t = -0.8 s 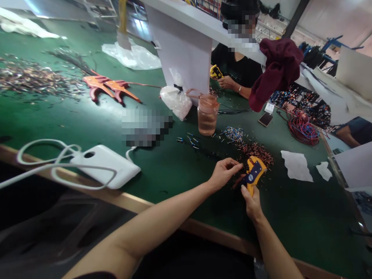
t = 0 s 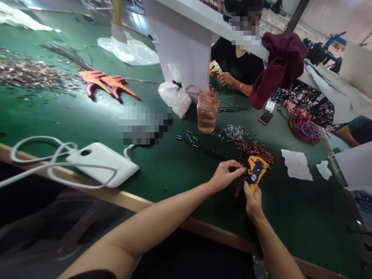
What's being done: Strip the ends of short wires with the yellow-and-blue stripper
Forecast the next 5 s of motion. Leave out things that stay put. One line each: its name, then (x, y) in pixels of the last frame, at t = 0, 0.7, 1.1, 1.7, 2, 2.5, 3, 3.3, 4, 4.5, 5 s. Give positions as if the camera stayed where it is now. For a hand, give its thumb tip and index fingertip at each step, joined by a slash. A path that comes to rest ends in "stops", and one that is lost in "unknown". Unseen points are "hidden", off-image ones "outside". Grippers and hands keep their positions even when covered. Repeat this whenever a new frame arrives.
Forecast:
short black wire: (243, 170) (238, 158) (239, 159) (238, 158) (235, 156) (238, 160) (243, 167) (243, 169) (243, 168) (241, 174) (240, 160)
left hand: (247, 170)/(244, 172) (240, 157)/(237, 159) (242, 159)/(239, 161) (240, 155)/(237, 159) (238, 154)/(235, 157) (241, 158)/(236, 162) (246, 167)/(241, 169) (247, 168)/(242, 171) (247, 168)/(243, 169) (249, 173)/(245, 173) (244, 160)/(240, 161)
right hand: (244, 182)/(241, 188) (252, 185)/(240, 181) (250, 187)/(238, 185) (247, 187)/(241, 190) (247, 186)/(240, 180) (243, 184)/(243, 178) (243, 183)/(242, 179) (243, 182)/(242, 183) (245, 182)/(241, 184) (246, 182)/(245, 191) (251, 187)/(241, 181)

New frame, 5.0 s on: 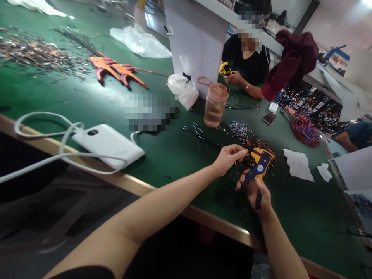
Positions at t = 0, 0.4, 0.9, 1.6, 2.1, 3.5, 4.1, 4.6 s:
right hand: (256, 178)/(246, 173) (258, 183)/(244, 177) (256, 182)/(244, 180) (258, 180)/(247, 174) (246, 180)/(246, 173) (260, 176)/(250, 172) (257, 183)/(243, 179) (256, 181)/(246, 182)

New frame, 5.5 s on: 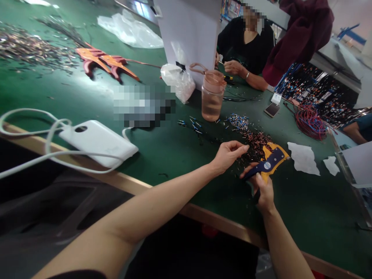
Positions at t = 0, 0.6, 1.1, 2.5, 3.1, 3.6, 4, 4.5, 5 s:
yellow-and-blue wire stripper: (269, 164) (265, 164) (267, 165) (259, 166) (260, 167) (262, 167) (266, 165) (263, 164) (262, 165)
short black wire: (248, 148) (251, 158) (250, 153) (247, 146) (247, 147) (248, 147) (247, 147) (253, 159) (254, 162)
left hand: (251, 147)/(246, 152) (256, 157)/(251, 162) (254, 152)/(250, 157) (249, 144)/(248, 153) (250, 145)/(247, 156) (251, 146)/(248, 155) (249, 146)/(247, 153) (256, 157)/(250, 169) (254, 160)/(253, 167)
right hand: (255, 173)/(252, 166) (252, 172)/(248, 175) (255, 172)/(252, 177) (258, 179)/(243, 176) (257, 178)/(245, 179) (257, 178)/(247, 174) (253, 174)/(249, 168) (248, 174)/(245, 173) (249, 173)/(245, 177)

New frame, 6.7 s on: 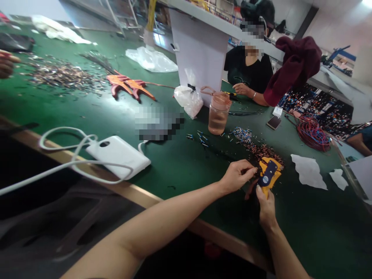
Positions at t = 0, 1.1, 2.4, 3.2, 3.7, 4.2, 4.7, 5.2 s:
yellow-and-blue wire stripper: (267, 177) (276, 177) (273, 176) (273, 175) (272, 175) (273, 173) (273, 175) (281, 177)
short black wire: (255, 170) (252, 161) (243, 154) (245, 146) (244, 143) (243, 134) (237, 141) hidden
left hand: (256, 170)/(255, 176) (254, 160)/(253, 167) (248, 153)/(245, 156) (250, 144)/(245, 148) (249, 143)/(246, 144) (246, 135)/(247, 135) (237, 142)/(238, 139) (237, 156)/(241, 155)
right hand: (256, 185)/(251, 193) (268, 181)/(262, 183) (266, 181)/(260, 177) (265, 180)/(259, 176) (265, 180)/(259, 176) (266, 179)/(259, 176) (266, 179)/(260, 176) (270, 181)/(267, 175)

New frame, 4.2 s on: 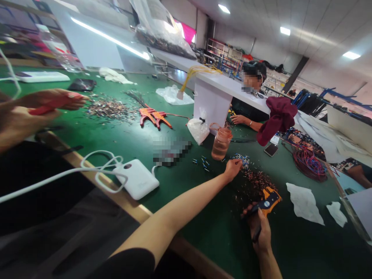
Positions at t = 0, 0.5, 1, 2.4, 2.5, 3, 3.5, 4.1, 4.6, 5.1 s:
yellow-and-blue wire stripper: (266, 204) (266, 205) (273, 208) (282, 209) (283, 209) (284, 211) (280, 211) (275, 211) (278, 209) (280, 208)
short black wire: (241, 162) (235, 169) hidden hidden hidden hidden hidden hidden hidden hidden
short black wire: hidden hidden hidden hidden hidden hidden (249, 207) (244, 192) (237, 181) (239, 184)
left hand: (243, 163)/(244, 163) (235, 170)/(236, 167) (234, 183)/(237, 183) (240, 193)/(241, 190) (238, 188)/(238, 186) (236, 187)/(240, 178) (254, 209)/(254, 209) (247, 191)/(245, 201) (240, 176)/(240, 184) (242, 180)/(240, 188)
right hand: (259, 210)/(254, 206) (259, 210)/(254, 206) (263, 212)/(261, 205) (269, 216)/(267, 206) (271, 214)/(267, 204) (275, 212)/(272, 200) (271, 215)/(265, 204) (261, 218)/(261, 208) unknown

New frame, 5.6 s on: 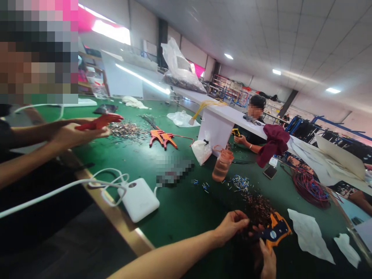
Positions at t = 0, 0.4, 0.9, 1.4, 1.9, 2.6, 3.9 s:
left hand: (251, 220)/(246, 221) (258, 223)/(252, 229) (249, 216)/(244, 220) (252, 222)/(248, 230) stops
right hand: (260, 239)/(258, 228) (260, 239)/(259, 228) (255, 239)/(254, 228) (258, 245)/(253, 236) (258, 243)/(252, 234) (258, 241)/(253, 232) (264, 240)/(259, 231)

